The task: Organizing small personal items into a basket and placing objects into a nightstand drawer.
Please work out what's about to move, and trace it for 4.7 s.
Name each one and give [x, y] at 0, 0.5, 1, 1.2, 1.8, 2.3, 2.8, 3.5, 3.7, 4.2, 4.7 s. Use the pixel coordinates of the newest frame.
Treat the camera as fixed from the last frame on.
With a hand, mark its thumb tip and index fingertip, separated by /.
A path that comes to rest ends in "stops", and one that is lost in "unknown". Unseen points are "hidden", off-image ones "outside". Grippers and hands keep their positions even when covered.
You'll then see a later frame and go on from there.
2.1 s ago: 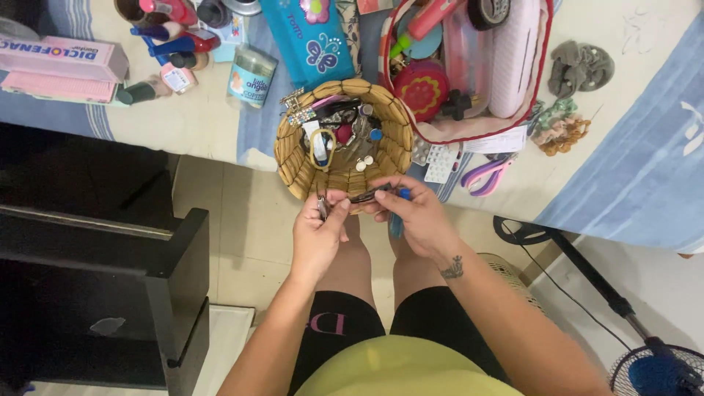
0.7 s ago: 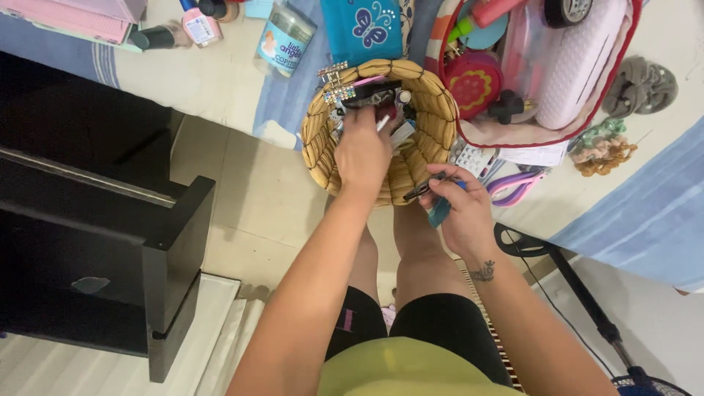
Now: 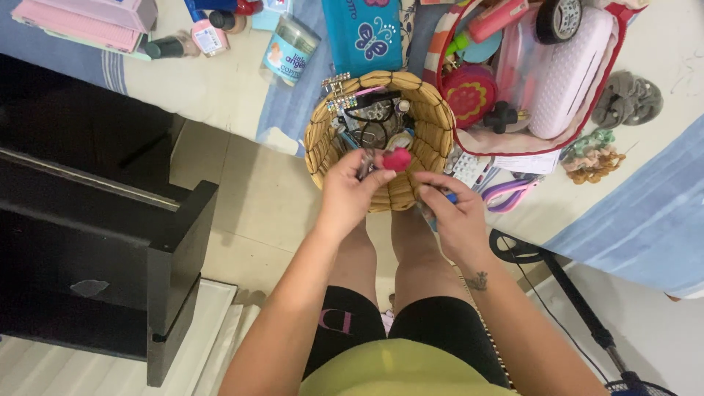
round woven basket: [380, 141] [380, 141] [385, 151] [383, 152] [388, 136] [380, 103] stops
silver nail clipper: [366, 165] [383, 220] [316, 208] [317, 210] [320, 192] [329, 220] [336, 241] [363, 255] [370, 255] [378, 251] [387, 159]
bunch of blue manicure tools: [440, 201] [436, 211] [412, 196] [418, 203] [437, 222] [518, 260] [596, 307] [590, 303] [594, 311] [564, 299] [450, 201]
small round magenta container: [396, 160] [417, 191] [394, 185] [363, 168] [374, 179] stops
left hand: [390, 173]/[383, 163] [386, 216]/[395, 197] [340, 206]/[332, 206] [343, 208]/[330, 207] [345, 196]/[333, 191] [349, 227]/[346, 220] [352, 250]/[341, 224] [375, 254]/[378, 233] [383, 255]/[385, 233] [384, 256]/[395, 233] [410, 177]/[408, 158]
right hand: [423, 192]/[419, 175] [414, 205]/[415, 175] [387, 193]/[397, 177] [357, 179]/[373, 165] [427, 220]/[434, 177] [497, 257]/[500, 236] [561, 290]/[566, 260] [561, 286]/[556, 262] [563, 290]/[557, 262] [533, 277]/[529, 244] [416, 204]/[428, 159]

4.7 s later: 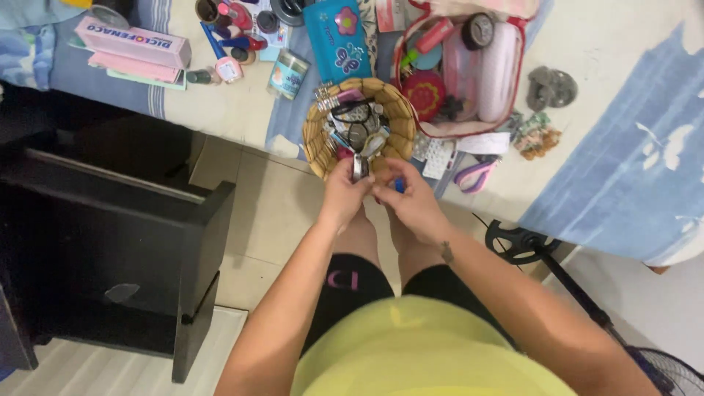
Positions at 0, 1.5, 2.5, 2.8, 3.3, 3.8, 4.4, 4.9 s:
bunch of blue manicure tools: [397, 185] [384, 170] stops
stack of pill blister packs: [433, 155] [420, 176] [432, 196] [467, 207] [483, 242] [509, 257] [455, 260] [397, 208]
left hand: [376, 178]/[373, 165] [415, 184]/[400, 160] [432, 203]/[417, 190] [471, 222]/[456, 205] [485, 245]/[474, 215] [506, 260]/[492, 220] [455, 262]/[448, 230] [399, 228]/[383, 190]
right hand: [378, 192]/[384, 163] [450, 174]/[453, 152] [443, 199]/[439, 190] [484, 221]/[486, 199] [521, 266]/[512, 217] [490, 346]/[581, 241] [453, 326]/[474, 242] [401, 215]/[397, 198]

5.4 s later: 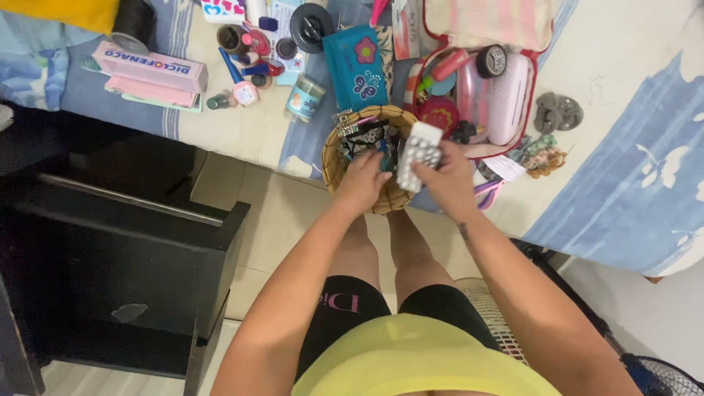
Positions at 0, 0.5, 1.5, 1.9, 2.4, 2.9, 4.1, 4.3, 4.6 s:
round woven basket: [371, 158] [367, 168] [364, 173] [352, 178] [353, 179] [353, 184] [390, 196] stops
stack of pill blister packs: [419, 156] [411, 158] [392, 154] [386, 165] [391, 173] [402, 184] stops
bunch of green and tan scrunchies: [542, 156] [542, 156] [542, 156] [542, 156] [516, 150] [519, 154] [481, 168] [474, 196] [457, 212]
left hand: [389, 172]/[380, 150] [374, 187]/[386, 171] [382, 173]/[374, 159] [380, 180]/[360, 169] [361, 180]/[351, 176] [365, 189]/[358, 178] [497, 207]/[490, 191] [529, 215]/[507, 185] [477, 216]/[477, 203]
right hand: [415, 165]/[422, 147] [410, 173]/[419, 156] [397, 199]/[390, 176] [474, 192]/[491, 184] [504, 166]/[517, 156] [519, 169]/[545, 160] [513, 170]/[516, 162] [502, 207]/[515, 193] [497, 217]/[506, 203]

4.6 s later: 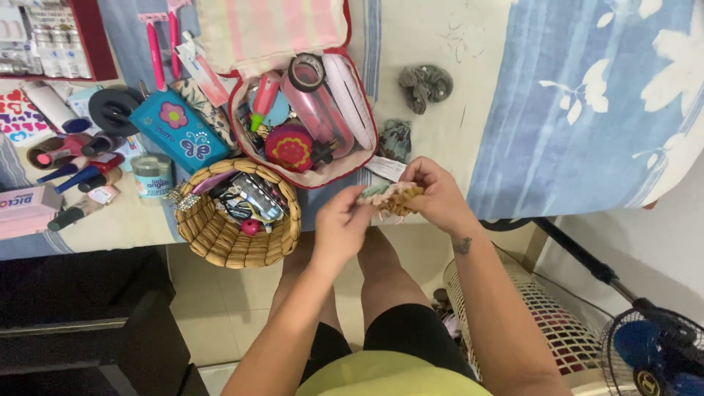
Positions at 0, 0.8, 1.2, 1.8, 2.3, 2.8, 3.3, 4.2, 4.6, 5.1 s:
bunch of green and tan scrunchies: [392, 197] [325, 316] outside outside outside outside [188, 187] [176, 166] [179, 170] [174, 173]
gray scrunchie with bow: [425, 86] [420, 220] outside outside outside outside [212, 215] [204, 188] [177, 184] [169, 185]
purple and pink cuticle nippers: [393, 192] [393, 192] [393, 192] [393, 192] [393, 192] [393, 192] [393, 192] [393, 192] [393, 192] [379, 177]
left hand: [370, 205]/[368, 190] [344, 275]/[344, 261] [223, 353]/[206, 315] outside [182, 374]/[175, 374] [118, 366]/[128, 358] [239, 194]/[234, 182] [226, 193]/[225, 171] [233, 203]/[234, 177] [259, 200]/[256, 174]
right hand: [401, 199]/[407, 181] [434, 223]/[434, 211] outside/[276, 377] outside outside [231, 346]/[192, 344] [263, 215]/[247, 195] [257, 205]/[246, 178] [258, 211]/[238, 176] [354, 184]/[374, 174]

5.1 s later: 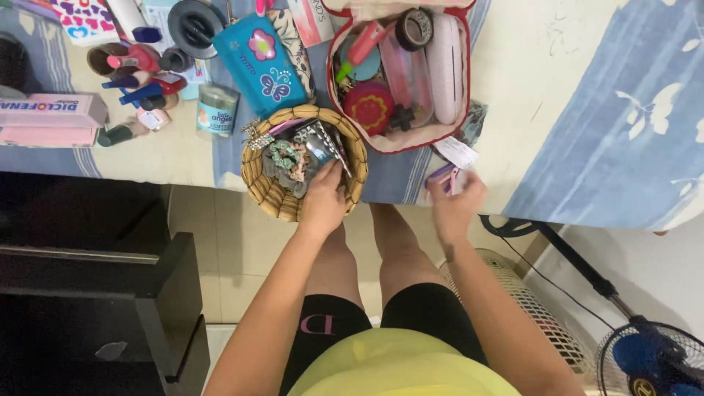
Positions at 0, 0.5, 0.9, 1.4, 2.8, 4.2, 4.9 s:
round woven basket: [305, 163] [305, 163] [335, 155] [330, 164] [332, 162] stops
purple and pink cuticle nippers: [444, 179] [444, 187] [377, 184] [338, 161] [332, 179] hidden hidden
white ointment tube: [455, 152] [455, 152] [455, 152] [455, 152] [335, 166] [336, 137] [336, 137]
gray-green patterned scrunchie: [473, 123] [473, 123] [473, 123] [473, 123] [473, 123] [340, 181] [314, 147]
left hand: [339, 187]/[340, 161] [334, 177]/[330, 165] [330, 180]/[337, 173] [335, 176]/[339, 160] [319, 183]/[316, 172] [299, 199]/[290, 177] [302, 203]/[300, 185]
right hand: [432, 183]/[456, 176] [435, 190]/[442, 189] [370, 206]/[366, 188] [338, 187]/[340, 157] [351, 177]/[349, 161] [339, 190]/[340, 164] [451, 101]/[458, 86]

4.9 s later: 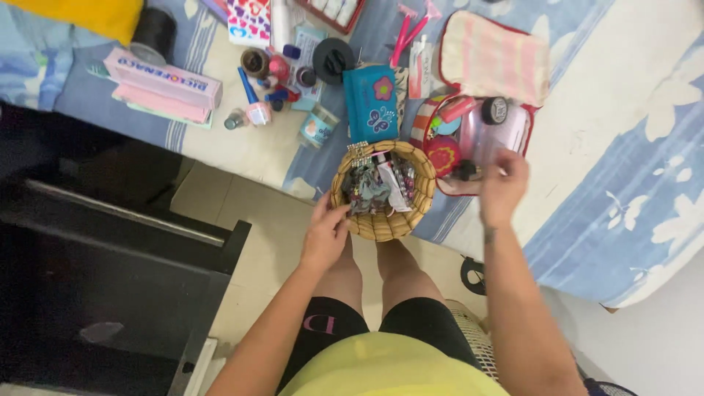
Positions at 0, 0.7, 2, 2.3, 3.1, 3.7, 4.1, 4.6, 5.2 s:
round woven basket: [384, 190] [388, 172] stops
turquoise butterfly wallet: [371, 103] [371, 103] [371, 103] [376, 61] [392, 83] stops
red hinged medicine box: [332, 13] [332, 13] [332, 13] [332, 13] [332, 13] [332, 13] outside outside outside
left hand: [344, 221]/[346, 204] [338, 235]/[329, 215] [178, 295]/[176, 281] [228, 218]/[214, 200] [224, 226]/[222, 222] [226, 223]/[225, 220] [227, 223]/[225, 220] [225, 220]/[225, 218] [222, 212]/[207, 202]
right hand: [489, 163]/[497, 153] [536, 192]/[538, 188] [381, 182]/[387, 176] [388, 86]/[388, 72] [388, 54]/[386, 22] outside outside outside outside

